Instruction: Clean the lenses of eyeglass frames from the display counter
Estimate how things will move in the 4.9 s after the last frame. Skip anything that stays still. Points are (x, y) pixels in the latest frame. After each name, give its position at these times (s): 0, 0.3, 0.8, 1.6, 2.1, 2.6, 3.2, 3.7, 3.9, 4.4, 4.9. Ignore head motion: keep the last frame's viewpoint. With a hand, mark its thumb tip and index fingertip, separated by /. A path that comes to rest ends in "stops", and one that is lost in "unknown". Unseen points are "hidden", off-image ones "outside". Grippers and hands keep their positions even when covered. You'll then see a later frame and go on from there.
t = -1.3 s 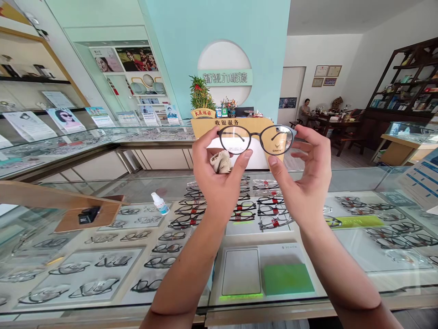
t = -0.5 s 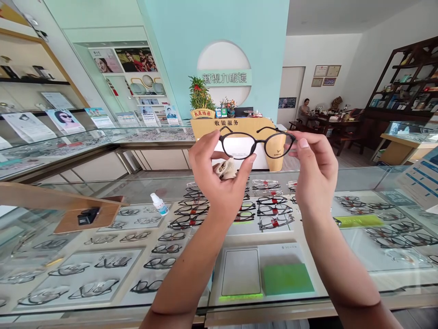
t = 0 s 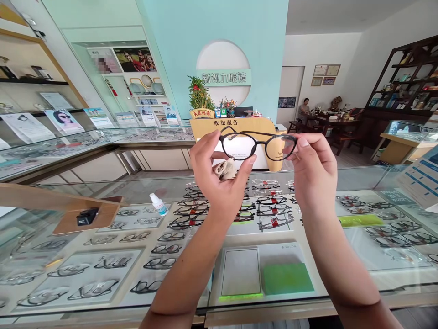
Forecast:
round black eyeglasses: (260, 145) (260, 146) (256, 147) (271, 140) (289, 154) (303, 187) (301, 188) stops
beige cleaning cloth: (225, 169) (226, 168) (219, 169) (257, 198) (226, 175) (231, 174) stops
left hand: (253, 160)/(218, 132) (254, 158)/(220, 132) (255, 160)/(217, 133) (268, 149)/(271, 164) (227, 138)/(236, 147) (227, 134)/(237, 147) (230, 138)/(238, 150) stops
right hand: (300, 139)/(294, 142) (299, 141)/(293, 139) (298, 142)/(293, 148) (275, 157)/(273, 156) (294, 164)/(297, 162) (309, 191)/(305, 188) (310, 193)/(303, 191) (309, 190)/(302, 192) (308, 190)/(301, 191) (307, 191)/(302, 193) (304, 188)/(299, 190)

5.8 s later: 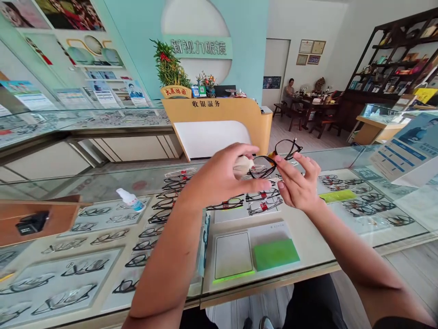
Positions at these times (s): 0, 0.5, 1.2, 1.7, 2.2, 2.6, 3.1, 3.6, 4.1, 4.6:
black eyeglasses with yellow tag: (275, 158) (281, 140) (266, 135) (263, 140) (270, 140) (263, 147) (285, 126) (286, 121) (332, 101) (308, 119)
beige cleaning cloth: (242, 166) (253, 161) (225, 152) (236, 154) (223, 145) (205, 135) (248, 158) (257, 163) (249, 188) (235, 245)
left hand: (270, 181)/(261, 154) (274, 162)/(266, 142) (257, 148)/(249, 147) (261, 152)/(255, 142) (245, 140)/(240, 140) (212, 129)/(217, 122) (254, 156)/(265, 142) (267, 156)/(266, 150) (264, 191)/(256, 175) (241, 240)/(235, 225)
right hand: (279, 182)/(271, 165) (298, 171)/(292, 154) (272, 139)/(270, 143) (267, 145)/(266, 150) (273, 145)/(273, 151) (269, 147)/(270, 153) (289, 123)/(286, 137) (296, 117)/(286, 134) (342, 100)/(305, 118) (313, 122)/(304, 132)

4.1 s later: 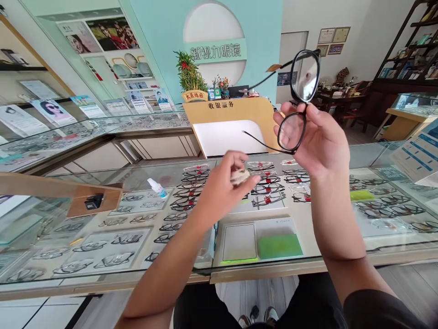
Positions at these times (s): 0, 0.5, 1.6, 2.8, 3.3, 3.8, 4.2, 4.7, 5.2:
black eyeglasses with yellow tag: (298, 103) (281, 118) (263, 144) (249, 177) (254, 175) (255, 178) (254, 179) (261, 173) (260, 174)
beige cleaning cloth: (240, 176) (235, 229) (227, 232) (227, 232) (227, 232) (227, 232) (227, 232) (227, 232) (233, 231)
small white spray bottle: (157, 188) (157, 188) (203, 172) (237, 192) hidden hidden hidden (149, 197) (149, 197)
left hand: (257, 181)/(250, 168) (241, 225)/(238, 213) (200, 156)/(206, 167) (248, 191)/(239, 197) unknown
right hand: (304, 102)/(285, 117) (284, 121)/(282, 129) (262, 151)/(268, 152) (249, 178)/(253, 179) (257, 175)/(260, 175) (260, 179)/(259, 175) (259, 179)/(259, 175) (267, 175)/(265, 171) (265, 175)/(264, 172)

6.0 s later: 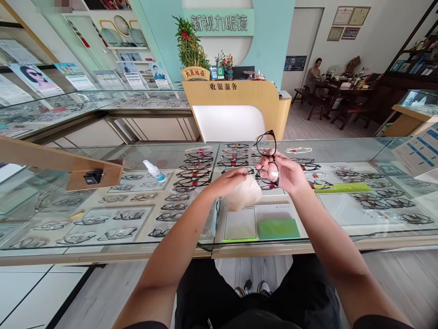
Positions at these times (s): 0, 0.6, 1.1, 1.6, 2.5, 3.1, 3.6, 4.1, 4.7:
black eyeglasses with yellow tag: (268, 158) (259, 163) (259, 159) (258, 158) (258, 157) (258, 156) (256, 157) stops
beige cleaning cloth: (244, 193) (241, 178) (243, 172) (241, 173) (243, 169) (245, 173) (251, 178) (252, 175) (254, 180)
left hand: (247, 180)/(243, 182) (236, 162)/(234, 163) (234, 157)/(232, 159) (237, 158)/(234, 160) (239, 160)/(237, 166) (253, 171)/(247, 167) (257, 172)/(248, 165) (258, 173)/(254, 161) (258, 177)/(257, 174)
right hand: (273, 159)/(272, 156) (262, 164)/(264, 165) (262, 160)/(264, 161) (260, 160)/(262, 161) (260, 158)/(262, 160) (260, 159)/(261, 161) stops

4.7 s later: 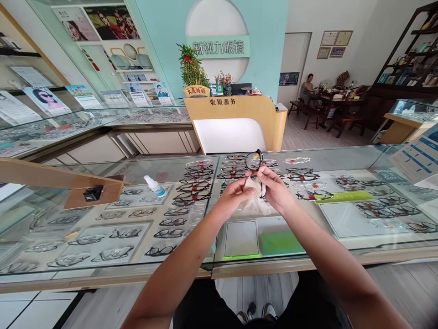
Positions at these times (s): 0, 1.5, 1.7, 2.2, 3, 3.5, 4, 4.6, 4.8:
black eyeglasses with yellow tag: (255, 172) (254, 172) (254, 172) (254, 172) (254, 172) (254, 172) (258, 173) (247, 189) (247, 189)
beige cleaning cloth: (254, 195) (248, 192) (248, 196) (250, 192) (249, 193) (247, 193) (243, 197) (236, 191) (236, 189)
left hand: (258, 190)/(258, 186) (259, 185)/(256, 184) (254, 181)/(255, 184) (260, 186)/(256, 181) (256, 183)/(254, 187) (261, 188)/(257, 185) (241, 173)/(249, 180) (229, 168)/(237, 178) (239, 172)/(240, 180)
right hand: (258, 173)/(260, 176) (254, 176)/(257, 182) (254, 176)/(257, 183) (256, 175)/(260, 180) (255, 176)/(258, 183) (257, 175)/(260, 182) (261, 172)/(263, 177) (243, 189)/(249, 193) (243, 189)/(248, 194)

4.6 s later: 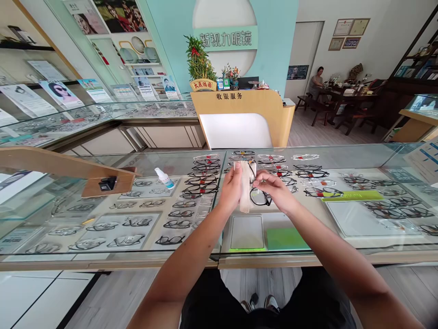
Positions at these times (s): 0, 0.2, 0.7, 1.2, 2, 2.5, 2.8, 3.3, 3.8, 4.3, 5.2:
black eyeglasses with yellow tag: (256, 184) (256, 183) (256, 186) (260, 185) (255, 188) (262, 178) (266, 179) (278, 148) (273, 111) (261, 101) (267, 98)
beige cleaning cloth: (244, 185) (245, 183) (247, 175) (250, 173) (247, 181) (240, 181) (238, 175) (252, 155) (211, 123) (213, 123) (226, 126)
left hand: (239, 162)/(245, 172) (249, 166)/(249, 175) (257, 173)/(252, 176) (259, 178)/(254, 174) (255, 171)/(248, 178) (232, 157)/(239, 163) (240, 162)/(242, 168) (284, 169)/(271, 123) (259, 129)/(222, 76) (248, 116)/(211, 81) (250, 117)/(224, 79)
right hand: (253, 183)/(258, 188) (253, 183)/(257, 188) (253, 184)/(251, 186) (259, 179)/(257, 182) (255, 185)/(251, 187) (266, 173)/(261, 176) (273, 176)/(268, 182) (300, 151)/(298, 165) (322, 122)/(333, 83) (289, 126)/(317, 70) (288, 120)/(311, 76)

